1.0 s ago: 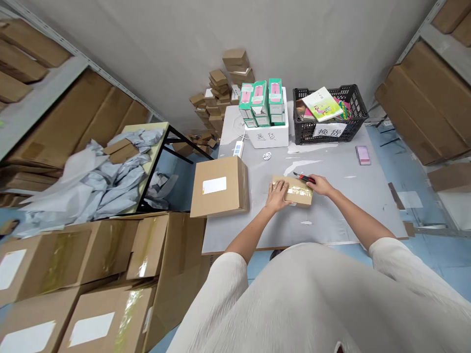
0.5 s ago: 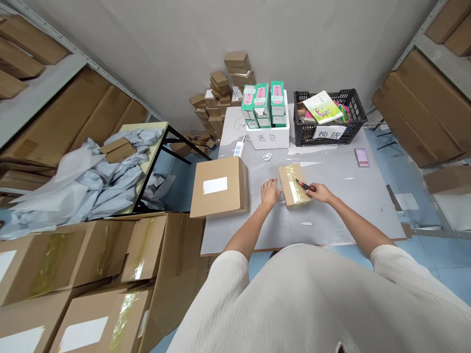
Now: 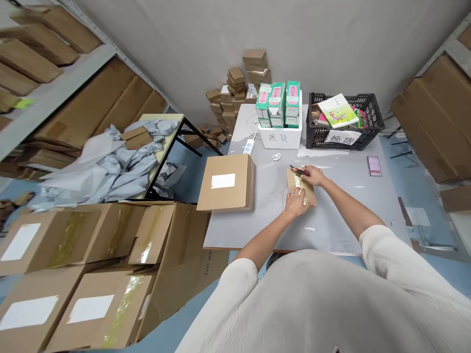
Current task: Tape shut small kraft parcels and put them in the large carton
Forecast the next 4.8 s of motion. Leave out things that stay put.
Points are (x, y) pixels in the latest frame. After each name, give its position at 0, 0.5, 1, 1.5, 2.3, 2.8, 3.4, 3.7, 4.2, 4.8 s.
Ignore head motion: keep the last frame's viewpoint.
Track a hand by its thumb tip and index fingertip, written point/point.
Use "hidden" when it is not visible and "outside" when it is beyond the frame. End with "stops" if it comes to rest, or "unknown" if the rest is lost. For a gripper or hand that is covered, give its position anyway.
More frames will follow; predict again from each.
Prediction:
small kraft parcel box: (300, 186) (299, 190) (297, 195) (297, 197) stops
red and black utility knife: (300, 172) (313, 174) (320, 190) (330, 194) (333, 196) (327, 193) (335, 204) stops
left hand: (254, 204)/(248, 191) (250, 206)/(246, 188) (231, 203)/(242, 187) (243, 203)/(248, 190) (243, 205)/(247, 194) (242, 205)/(247, 194) (243, 205)/(247, 195) (243, 205)/(247, 195) (243, 205)/(248, 192) (243, 193)/(246, 182)
right hand: (244, 178)/(245, 176) (254, 177)/(256, 178) (258, 192)/(259, 192) (267, 191)/(267, 195) (272, 194)/(270, 194) (268, 191)/(266, 191) (267, 201)/(269, 201) (266, 202)/(268, 202) (268, 203)/(272, 203) (270, 200)/(265, 196)

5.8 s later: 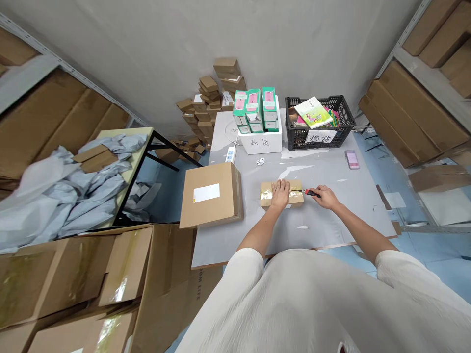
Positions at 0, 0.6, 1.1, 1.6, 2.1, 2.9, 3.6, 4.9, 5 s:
left hand: (232, 192)/(233, 183) (232, 193)/(233, 184) (232, 192)/(232, 185) (232, 191)/(233, 184) (232, 193)/(233, 184) (217, 206)/(218, 194) (217, 208)/(218, 200) (215, 207)/(211, 198) (215, 207)/(211, 198)
right hand: (255, 197)/(251, 191) (257, 196)/(253, 191) (258, 196)/(254, 190) (260, 196)/(256, 189) (255, 195)/(251, 189) (258, 200)/(261, 200) (260, 194)/(264, 194) (242, 178)/(241, 174) (242, 181)/(238, 179)

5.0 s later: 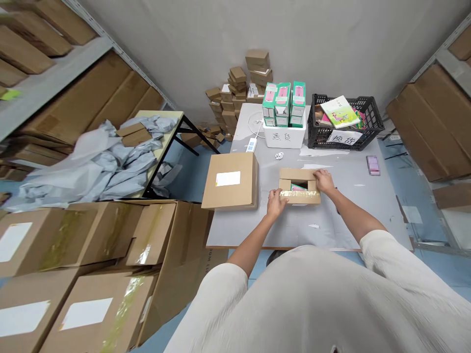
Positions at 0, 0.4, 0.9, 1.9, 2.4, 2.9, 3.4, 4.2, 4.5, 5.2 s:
small kraft parcel box: (300, 188) (301, 189) (302, 192) (304, 195) (305, 195) (303, 191) (300, 190) (300, 194) (300, 188) (296, 169)
green and white product box: (299, 187) (299, 187) (299, 187) (299, 187) (299, 187) (293, 189) (288, 188) (296, 182) (305, 176) (305, 194)
left hand: (229, 201)/(226, 192) (225, 198)/(226, 201) (227, 209)/(236, 199) (228, 206)/(229, 178) (229, 204)/(228, 178) (229, 206)/(227, 179) (230, 207)/(227, 179) (230, 206)/(226, 179) (232, 199)/(225, 175) (226, 176)/(222, 164)
right hand: (258, 179)/(255, 177) (255, 181)/(255, 183) (248, 189)/(253, 178) (265, 186)/(263, 173) (274, 192)/(275, 182) (233, 196)/(235, 193) (232, 198)/(234, 189) (241, 186)/(245, 175) (246, 179)/(252, 166) (248, 196)/(251, 184)

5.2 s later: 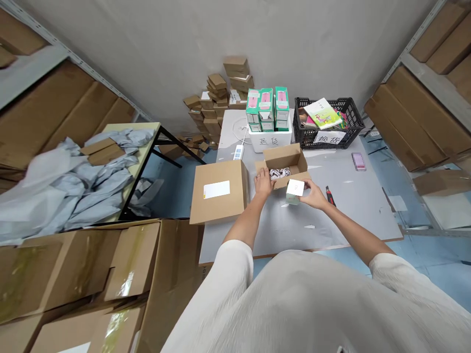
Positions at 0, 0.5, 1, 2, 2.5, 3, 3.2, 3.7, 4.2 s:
green and white product box: (295, 191) (290, 199) stops
left hand: (217, 180)/(212, 169) (231, 213)/(228, 195) (232, 212)/(231, 204) (235, 214)/(232, 197) (237, 216)/(235, 198) (236, 215)/(239, 201) (235, 216)/(238, 202) (236, 215)/(233, 203) (236, 215)/(233, 198)
right hand: (241, 198)/(242, 186) (239, 211)/(237, 198) (245, 207)/(240, 199) (240, 200)/(239, 200) (239, 200)/(236, 197) (243, 203)/(237, 195) (245, 203)/(238, 197) (243, 202)/(239, 204) (235, 211)/(240, 206)

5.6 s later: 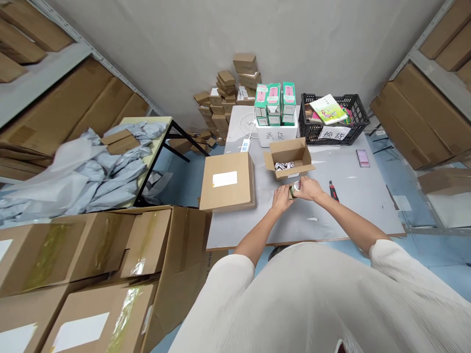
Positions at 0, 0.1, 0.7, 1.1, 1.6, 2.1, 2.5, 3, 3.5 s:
pale green bottle: (296, 187) (296, 185) (305, 169) (301, 173) (300, 170) stops
left hand: (239, 200)/(235, 188) (239, 199)/(235, 187) (237, 194)/(230, 178) (247, 186)/(240, 175) (242, 179)/(242, 172) (246, 182)/(237, 172) (241, 176)/(243, 171) (247, 179)/(235, 169) (239, 174)/(242, 173)
right hand: (239, 192)/(242, 186) (239, 190)/(242, 184) (254, 159)/(256, 160) (248, 158)/(246, 159) (244, 160)/(239, 158) (240, 160)/(242, 160) (245, 159)/(239, 166) (241, 161)/(241, 163) (245, 160)/(241, 164)

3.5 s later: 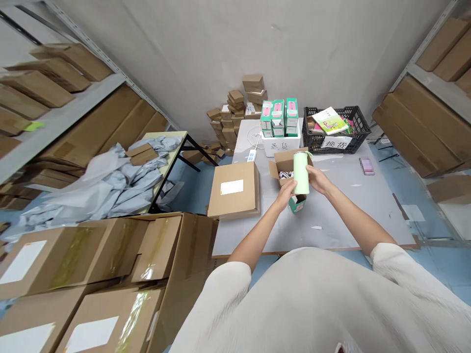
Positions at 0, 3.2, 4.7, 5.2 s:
pale green bottle: (301, 174) (305, 176) (297, 189) (296, 194)
left hand: (241, 181)/(245, 180) (241, 197)/(235, 182) (235, 204)/(233, 189) (234, 206)/(234, 189)
right hand: (247, 167)/(244, 171) (247, 169)/(251, 166) (240, 195)/(237, 184) (238, 201)/(239, 193)

